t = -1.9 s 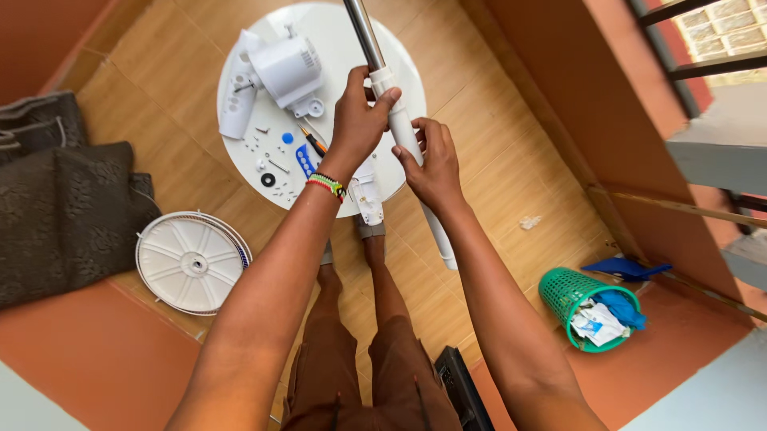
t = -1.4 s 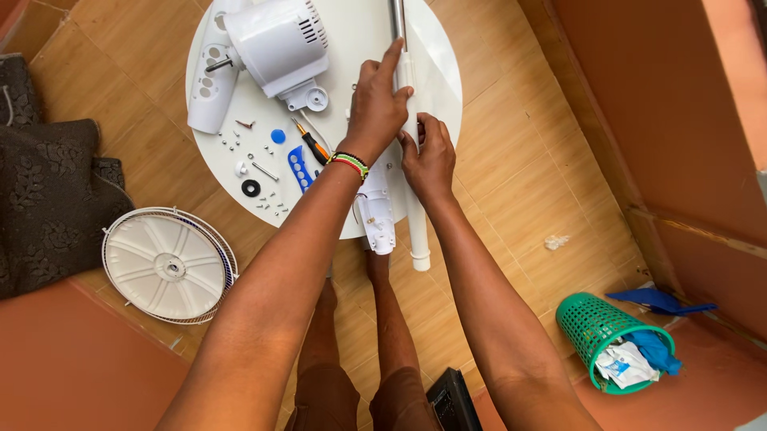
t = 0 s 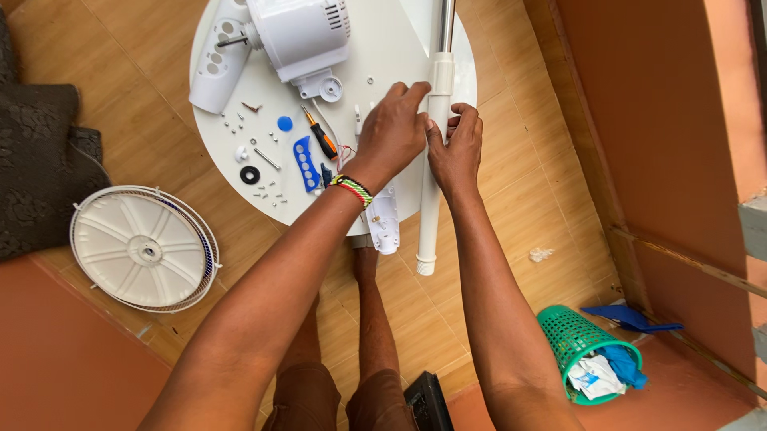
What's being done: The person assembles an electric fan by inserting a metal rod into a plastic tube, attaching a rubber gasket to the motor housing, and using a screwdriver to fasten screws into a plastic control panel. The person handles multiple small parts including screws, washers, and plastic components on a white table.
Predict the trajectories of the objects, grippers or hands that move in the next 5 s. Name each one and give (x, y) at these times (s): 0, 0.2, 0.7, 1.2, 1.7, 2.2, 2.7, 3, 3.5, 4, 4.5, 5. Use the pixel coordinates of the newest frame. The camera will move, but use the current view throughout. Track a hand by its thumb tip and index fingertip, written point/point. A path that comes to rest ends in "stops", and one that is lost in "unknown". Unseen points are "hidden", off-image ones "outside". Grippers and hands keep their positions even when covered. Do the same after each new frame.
white and chrome telescopic fan pole: (440, 102) (440, 102) (435, 101) (400, 95) (378, 81) stops
black rubber ring gasket: (249, 175) (249, 175) (249, 175) (249, 175) (249, 175) (249, 175) (219, 185) (184, 203) (204, 179) (316, 123) (320, 108) (320, 108)
left hand: (422, 115)/(425, 90) (409, 127)/(410, 102) (409, 138)/(409, 114) (402, 128)/(408, 104) (277, 159)/(276, 148) (236, 192)/(220, 177) (220, 192)/(211, 184) (163, 216)/(157, 198) (170, 183)/(176, 158) (282, 134)/(269, 117) (306, 109)/(272, 95) (320, 106)/(273, 96)
right hand: (428, 121)/(454, 108) (427, 124)/(458, 107) (426, 130)/(453, 108) (403, 128)/(419, 101) (387, 156)/(389, 143) (244, 184)/(246, 172) (235, 181)/(241, 176) (215, 183)/(212, 190) (232, 166)/(236, 148) (327, 123)/(330, 114) (336, 104)/(345, 92) (332, 100)/(342, 87)

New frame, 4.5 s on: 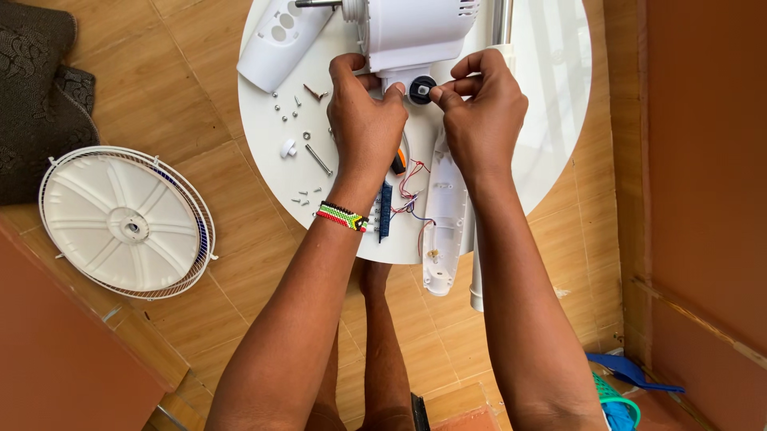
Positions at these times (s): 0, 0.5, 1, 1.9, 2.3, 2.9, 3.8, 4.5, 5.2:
small white plastic knob: (288, 148) (288, 148) (288, 148) (288, 148) (288, 148) (288, 148) (288, 148) (282, 145) (313, 191)
long metal bolt: (319, 159) (319, 159) (319, 159) (319, 159) (319, 159) (319, 159) (319, 159) (310, 146) (372, 211)
left hand: (399, 86)/(362, 60) (415, 86)/(361, 62) (416, 79)/(365, 56) (400, 79)/(371, 54) (327, 136)/(319, 127) (487, 180)/(487, 171) (309, 178)/(308, 175) (285, 154)/(273, 138) (291, 196)/(303, 180)
right hand: (439, 88)/(460, 77) (435, 82)/(460, 71) (429, 78)/(438, 82) (432, 109)/(451, 79) (420, 165)/(431, 153) (498, 156)/(531, 141) (417, 188)/(424, 184) (317, 156)/(328, 153) (383, 219)/(386, 212)

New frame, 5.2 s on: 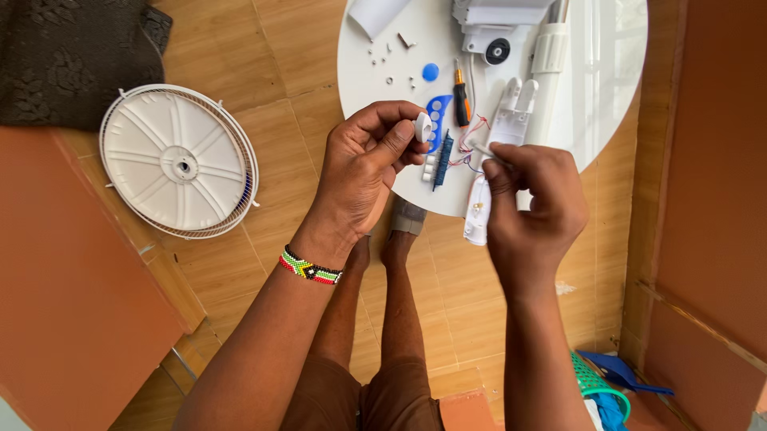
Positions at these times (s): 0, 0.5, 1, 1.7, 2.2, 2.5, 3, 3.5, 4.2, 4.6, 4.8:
small white plastic knob: (423, 127) (455, 133) (455, 137) (667, 388) hidden hidden hidden hidden hidden hidden hidden
long metal bolt: (483, 150) (468, 143) (464, 148) (642, 367) hidden hidden hidden hidden hidden hidden hidden
left hand: (409, 123)/(421, 112) (439, 128)/(442, 122) (443, 127)/(445, 128) (658, 393)/(645, 388) unknown
right hand: (490, 161)/(501, 150) (488, 152)/(489, 144) (474, 151)/(476, 149) (691, 409)/(705, 424) unknown

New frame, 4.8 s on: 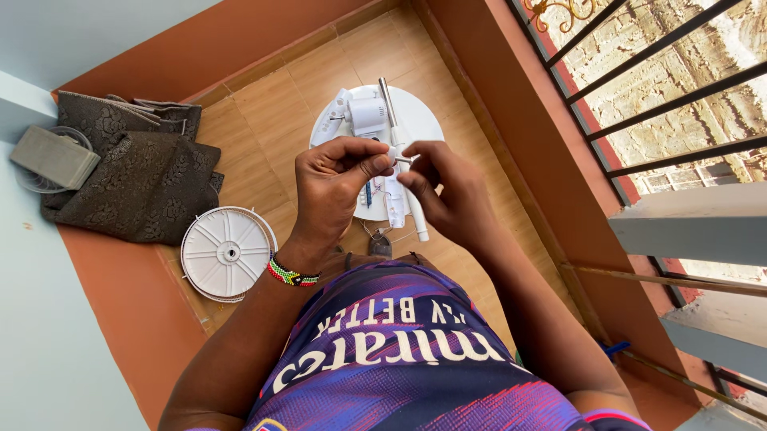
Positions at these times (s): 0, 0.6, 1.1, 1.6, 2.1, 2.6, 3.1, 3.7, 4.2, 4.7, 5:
small white plastic knob: (393, 156) (394, 158) (391, 162) (388, 164) (388, 165) (397, 169) (401, 170) (372, 157) (345, 182) stops
long metal bolt: (403, 159) (402, 160) (398, 165) (396, 166) (395, 168) (394, 169) (393, 170) (362, 160) (338, 184) stops
left hand: (386, 160)/(386, 151) (387, 163)/(387, 154) (384, 165)/(384, 156) (381, 169)/(380, 161) (383, 168)/(382, 163) (387, 169)/(390, 161) (385, 171)/(386, 175) (353, 162)/(354, 160) (336, 186)/(336, 184) (337, 194)/(339, 193) (337, 193)/(337, 189)
right hand: (422, 161)/(417, 163) (419, 151)/(419, 177) (415, 143)/(410, 184) (411, 164)/(415, 176) (412, 173)/(416, 168) (397, 177)/(398, 159) (394, 182)/(392, 162) (368, 163)/(381, 159) (343, 186)/(350, 184) (347, 193)/(352, 193) (348, 192)/(353, 193)

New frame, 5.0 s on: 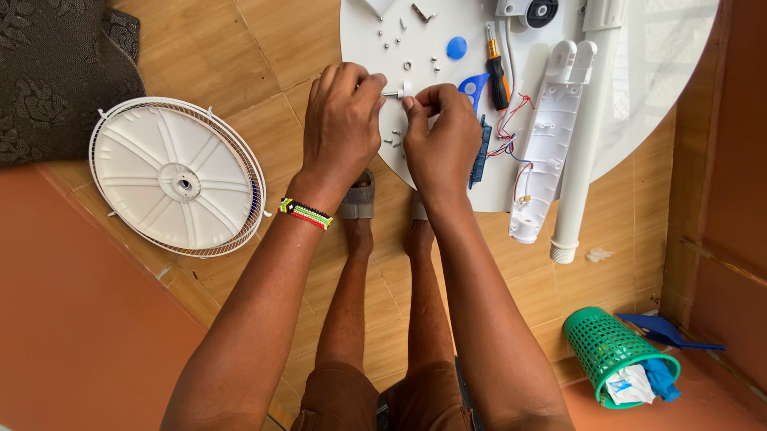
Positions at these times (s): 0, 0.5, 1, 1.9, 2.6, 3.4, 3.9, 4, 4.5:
orange and black screwdriver: (497, 74) (497, 74) (515, 75) (527, 138) (545, 131) (471, 66) (506, 73) (531, 76) (637, 169)
round blue cap: (457, 48) (457, 48) (457, 48) (457, 48) (457, 48) (455, 67) (459, 62) (482, 62) (600, 163)
white control panel cover with button holes: (378, 5) (378, 5) (378, 5) (378, 5) (378, 5) outside (433, 18) (444, 37) (493, 136)
left hand: (381, 98)/(383, 85) (435, 139)/(440, 130) (473, 127)/(479, 116) (497, 120)/(492, 111) (491, 101)/(486, 104) outside (434, 107)/(373, 23) (452, 120)/(395, 25) (507, 102)/(511, 86)
right hand: (410, 98)/(423, 105) (490, 123)/(497, 119) (488, 103)/(507, 83) (492, 154)/(491, 136) (503, 139)/(506, 121) (454, 81)/(465, 68) (443, 81)/(460, 78) (460, 84)/(475, 83) (533, 152)/(543, 146)

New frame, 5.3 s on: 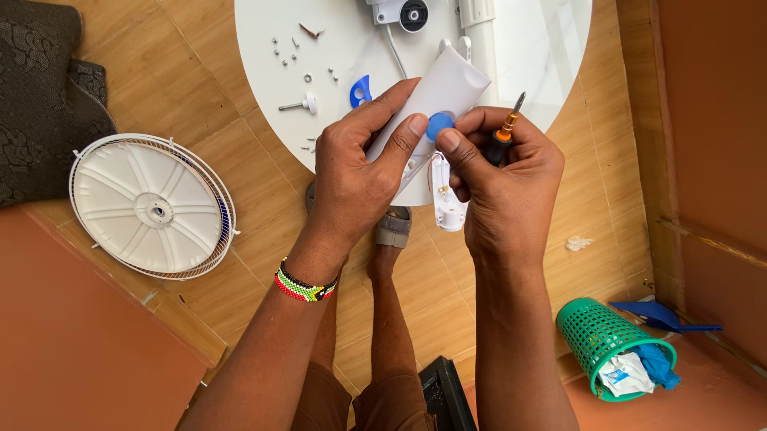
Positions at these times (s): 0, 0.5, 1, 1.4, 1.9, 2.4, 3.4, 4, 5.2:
orange and black screwdriver: (502, 136) (466, 136) (474, 133) (440, 145) (434, 162) (438, 168) (405, 155) (400, 142) (356, 100)
round blue cap: (440, 126) (423, 131) (421, 141) (401, 139) (387, 135) (320, 138) (347, 140) (347, 140) (334, 150)
white control panel cover with button holes: (417, 134) (404, 159) (405, 172) (393, 182) (397, 169) (336, 175) (364, 166) (356, 169) (343, 178)
left hand: (424, 120)/(415, 80) (412, 136)/(410, 101) (410, 140)/(413, 109) (385, 135)/(397, 112) (394, 165)/(387, 130) (325, 166)/(335, 141) (366, 159)/(358, 154) (368, 171)/(340, 158) (308, 61)/(302, 63)
right hand: (442, 130)/(458, 124) (425, 135)/(457, 108) (439, 141)/(442, 125) (410, 124)/(413, 149) (401, 152)/(398, 164) (408, 165)/(414, 160) (389, 153)/(399, 144) (378, 144)/(385, 132) (344, 102)/(352, 87)

